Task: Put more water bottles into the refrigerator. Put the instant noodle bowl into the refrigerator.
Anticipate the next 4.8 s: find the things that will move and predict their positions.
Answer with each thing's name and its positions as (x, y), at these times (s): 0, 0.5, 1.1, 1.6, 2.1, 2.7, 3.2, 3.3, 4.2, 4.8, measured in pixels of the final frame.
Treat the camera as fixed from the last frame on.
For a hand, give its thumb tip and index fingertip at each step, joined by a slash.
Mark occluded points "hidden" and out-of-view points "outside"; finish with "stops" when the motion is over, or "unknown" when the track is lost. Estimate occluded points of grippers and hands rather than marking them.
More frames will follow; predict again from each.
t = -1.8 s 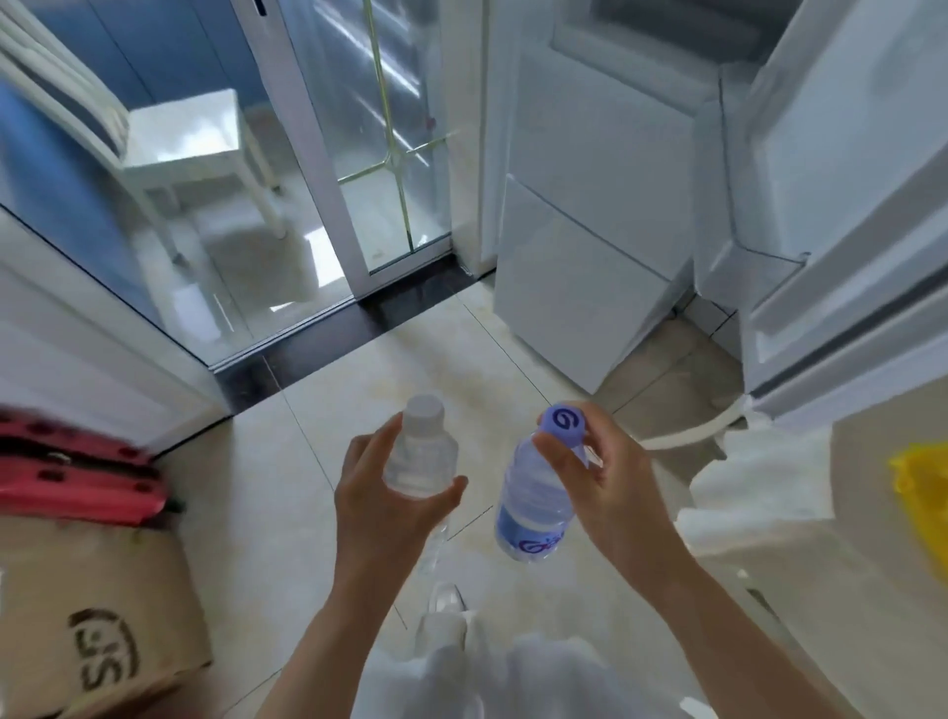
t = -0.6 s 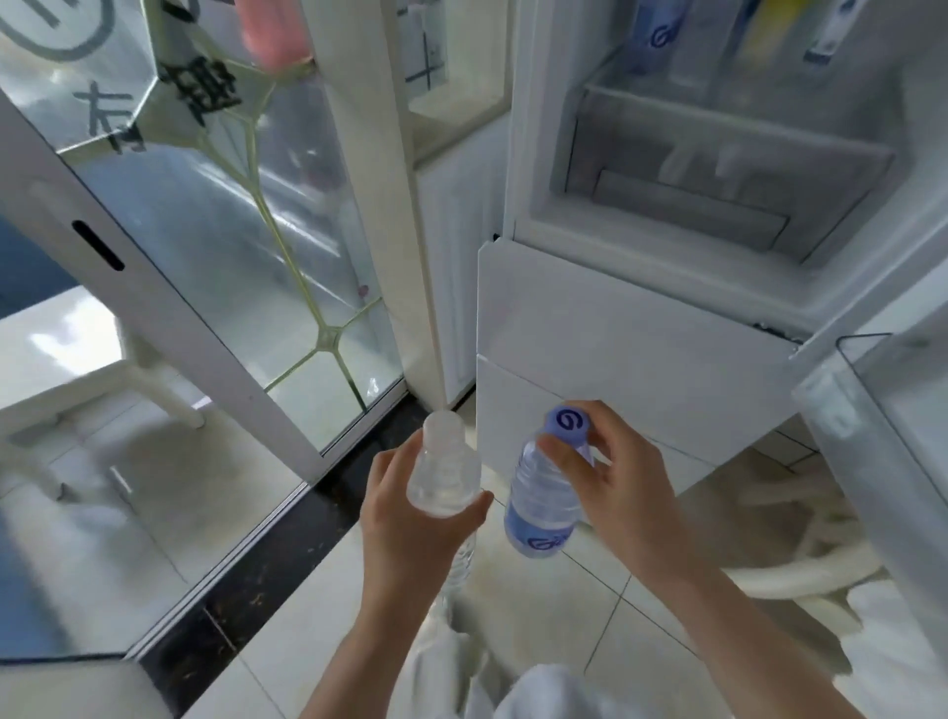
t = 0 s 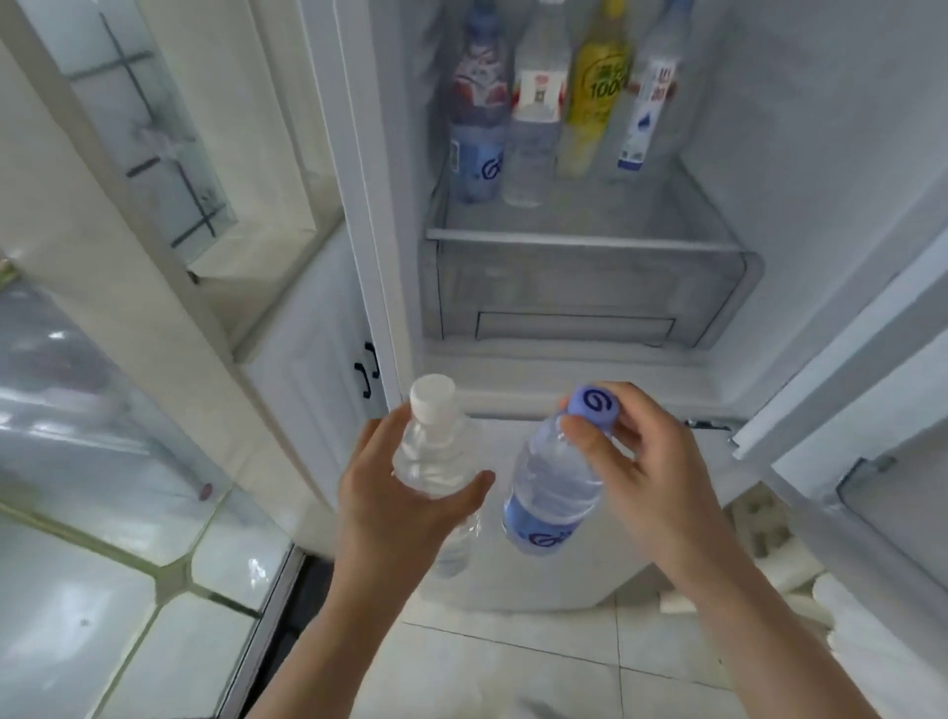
clear water bottle with white cap and red-white label: (441, 467) (600, 106) (649, 43) (647, 40) (636, 52) (631, 61) (616, 80) (616, 80) hidden hidden
Ganten water bottle with blue cap and blue label: (555, 477) (692, 171) (692, 98) (688, 90) (668, 117) (661, 118) (668, 99) (668, 99) hidden hidden
left hand: (492, 485)/(441, 416) (617, 180)/(580, 115) (672, 87)/(631, 28) (654, 102)/(618, 2) (615, 167)/(595, 59) (607, 170)/(587, 88) (585, 284)/(600, 265) (578, 328)/(594, 313) outside outside
right hand: (568, 427)/(568, 410) (712, 133)/(708, 145) (695, 42)/(704, 34) (660, 94)/(688, 62) (629, 179)/(662, 149) (637, 200)/(648, 187) (671, 288)/(684, 260) (659, 343)/(672, 315) outside unknown

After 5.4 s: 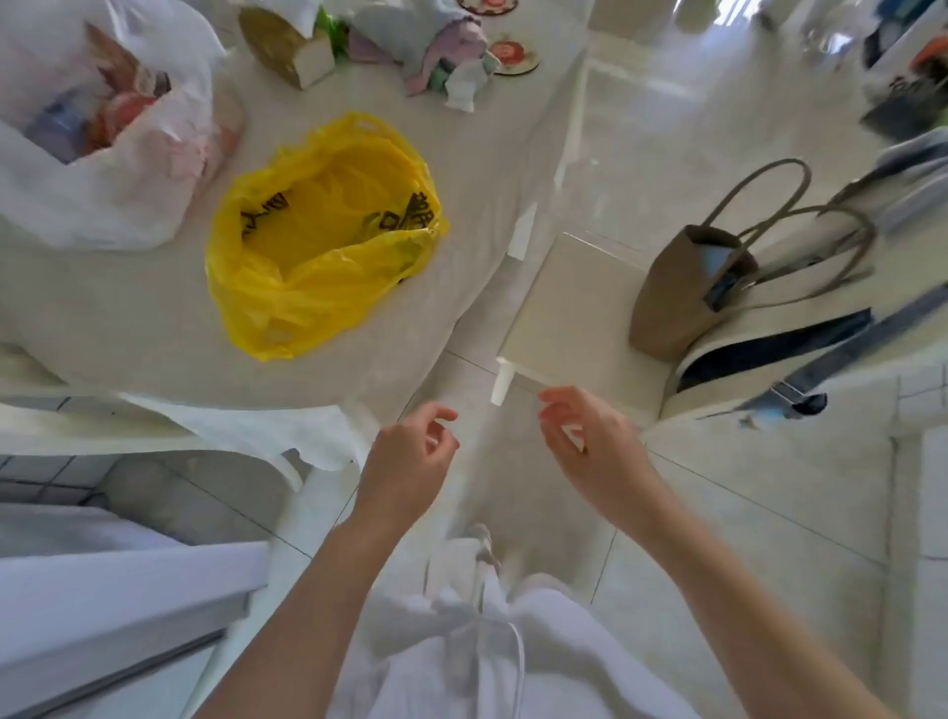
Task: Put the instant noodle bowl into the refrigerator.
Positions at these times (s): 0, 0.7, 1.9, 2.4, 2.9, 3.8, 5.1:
red instant noodle bowl: (126, 116) (126, 116) (126, 116) (126, 116) (145, 108) (121, 123) (139, 133)
purple instant noodle bowl: hidden hidden (104, 54) (104, 54) (114, 43) (108, 44) (185, 82)
left hand: (446, 429)/(456, 417) (377, 253)/(377, 246) (137, 109)/(135, 105) (107, 74)/(91, 65) (166, 105)/(116, 85) (138, 118)/(70, 105) (156, 138)/(100, 111)
right hand: (545, 422)/(539, 400) (456, 197)/(448, 195) (213, 70)/(204, 70) (131, 49)/(124, 51) (165, 68)/(136, 51) (133, 42)/(130, 56) (157, 78)/(157, 85)

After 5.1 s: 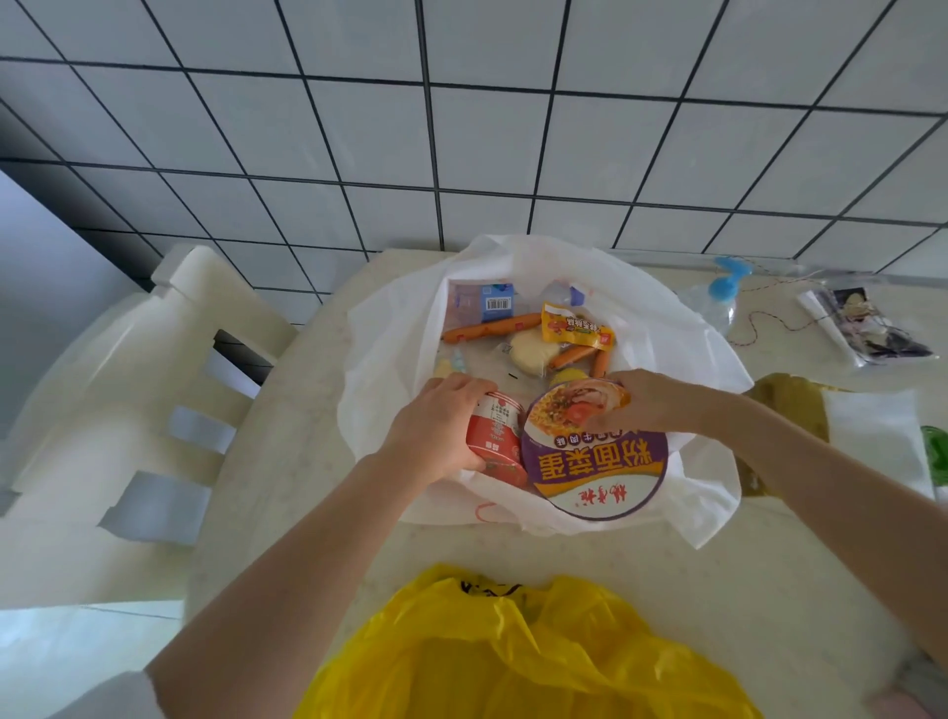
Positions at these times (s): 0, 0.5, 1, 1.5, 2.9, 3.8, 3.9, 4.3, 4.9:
red instant noodle bowl: (493, 431) (491, 430) (452, 376) (378, 578) hidden hidden hidden hidden outside
purple instant noodle bowl: (595, 449) (600, 467) (625, 402) outside hidden hidden hidden hidden outside
left hand: (492, 465)/(493, 380) (489, 463)/(488, 378) (473, 393)/(400, 312) (308, 669)/(240, 555) unknown
right hand: (574, 422)/(578, 397) (592, 439)/(585, 386) (671, 388)/(697, 332) outside unknown

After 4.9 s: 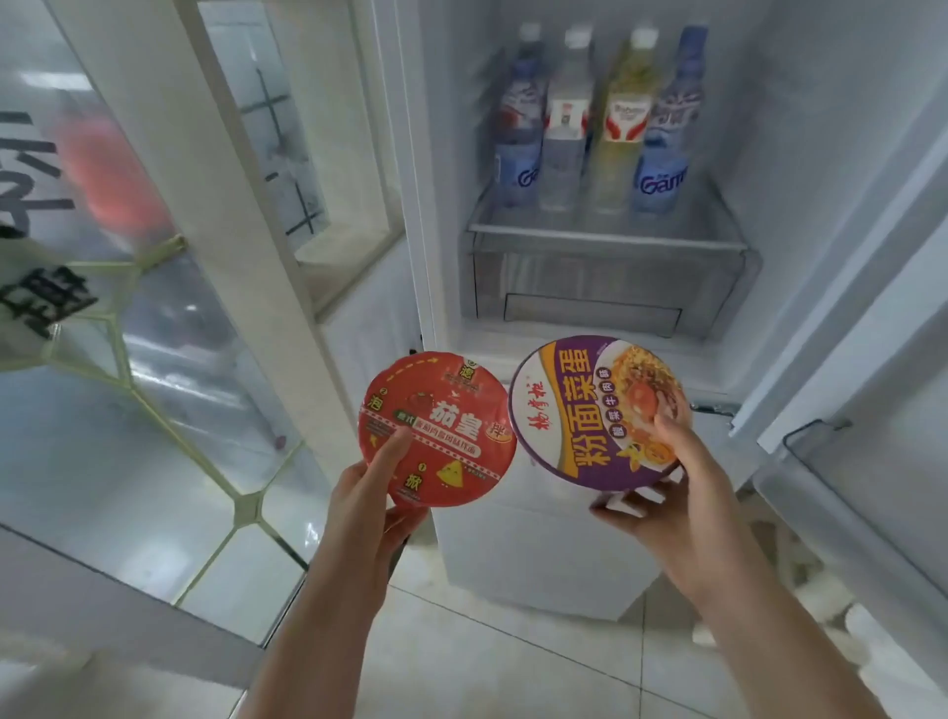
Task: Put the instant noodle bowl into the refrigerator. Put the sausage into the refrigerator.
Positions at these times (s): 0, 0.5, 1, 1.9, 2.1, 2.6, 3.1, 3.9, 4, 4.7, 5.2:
red instant noodle bowl: (437, 428) (477, 218) outside outside outside outside outside outside outside outside outside
purple instant noodle bowl: (598, 414) (640, 194) outside outside outside outside outside outside outside outside outside
left hand: (411, 435)/(412, 440) (448, 216)/(452, 234) outside outside outside outside outside outside outside outside outside
right hand: (646, 419)/(622, 432) (698, 212)/(674, 227) outside outside outside outside outside outside outside outside outside

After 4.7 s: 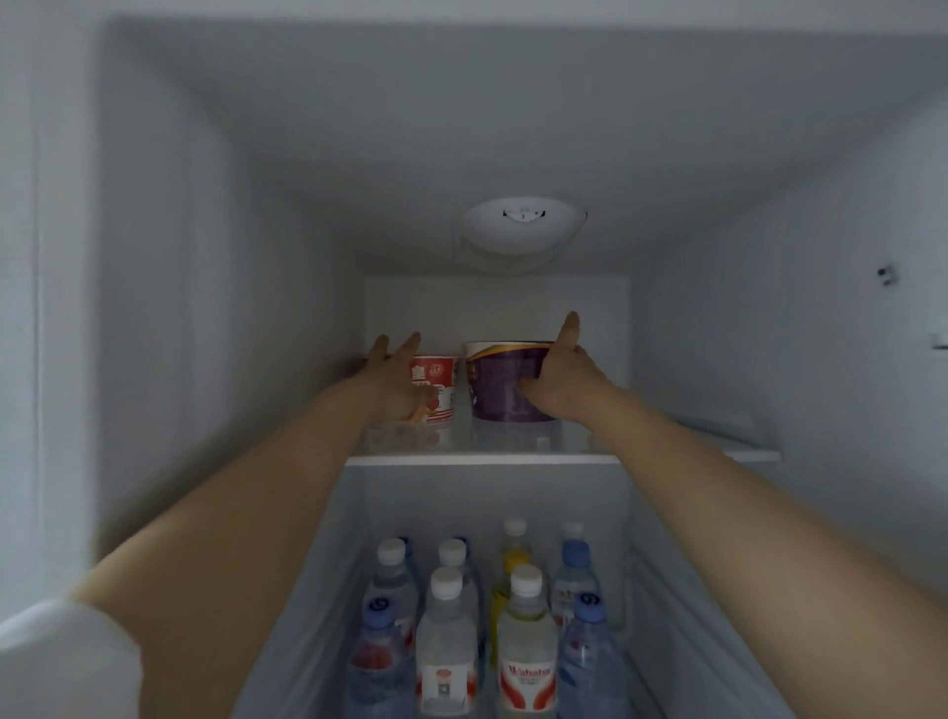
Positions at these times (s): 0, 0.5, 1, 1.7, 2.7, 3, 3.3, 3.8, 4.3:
red instant noodle bowl: (418, 388) (372, 402) (372, 402) hidden hidden hidden hidden hidden hidden
purple instant noodle bowl: (514, 381) (511, 402) (511, 402) hidden hidden hidden hidden hidden hidden
left hand: (433, 393)/(413, 332) (418, 414)/(419, 402) unknown
right hand: (516, 382)/(574, 308) (568, 439)/(592, 386) unknown

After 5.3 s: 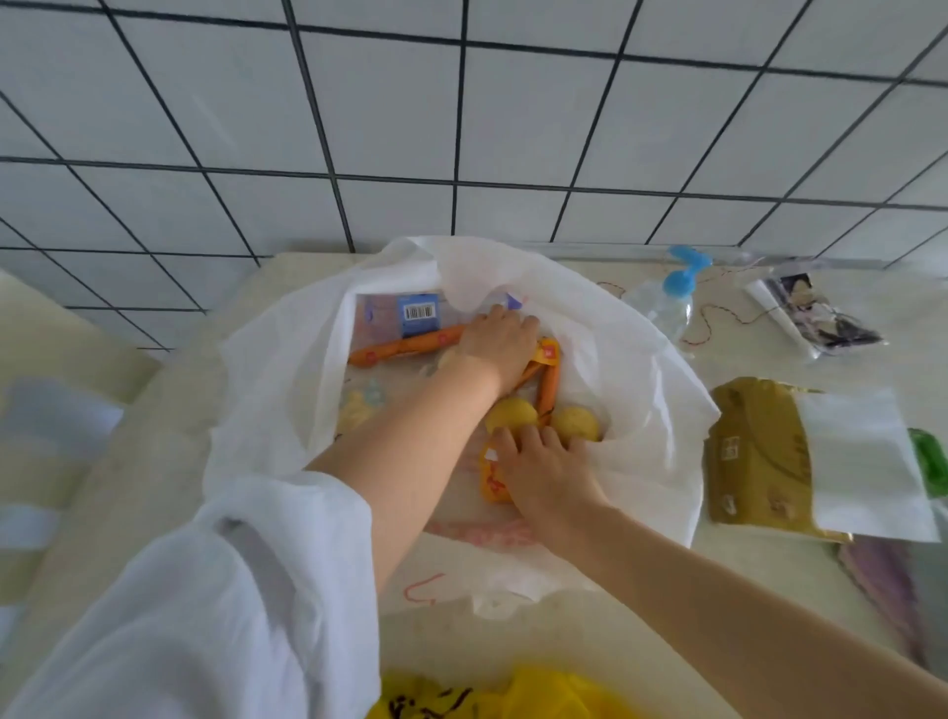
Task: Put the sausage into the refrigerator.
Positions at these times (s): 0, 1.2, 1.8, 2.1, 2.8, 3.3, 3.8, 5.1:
bunch of orange sausages with a white-backed packet: (437, 341) (418, 350) (503, 350) (528, 370) (529, 382) (516, 392) (487, 422) hidden
bunch of orange sausages with a yellow-orange packet: (504, 471) (537, 366) (558, 425) (530, 497) (533, 499) (542, 496) (540, 510) hidden
left hand: (520, 343)/(523, 322) (401, 354)/(404, 334) (524, 356)/(499, 335) (518, 374)/(512, 368) (520, 381)/(529, 371) (515, 386)/(521, 370) (470, 433)/(484, 410) unknown
right hand: (521, 472)/(508, 434) (546, 372)/(551, 365) (556, 444)/(555, 417) (556, 500)/(539, 504) (556, 518)/(529, 494) (569, 508)/(543, 489) (572, 518)/(554, 497) unknown

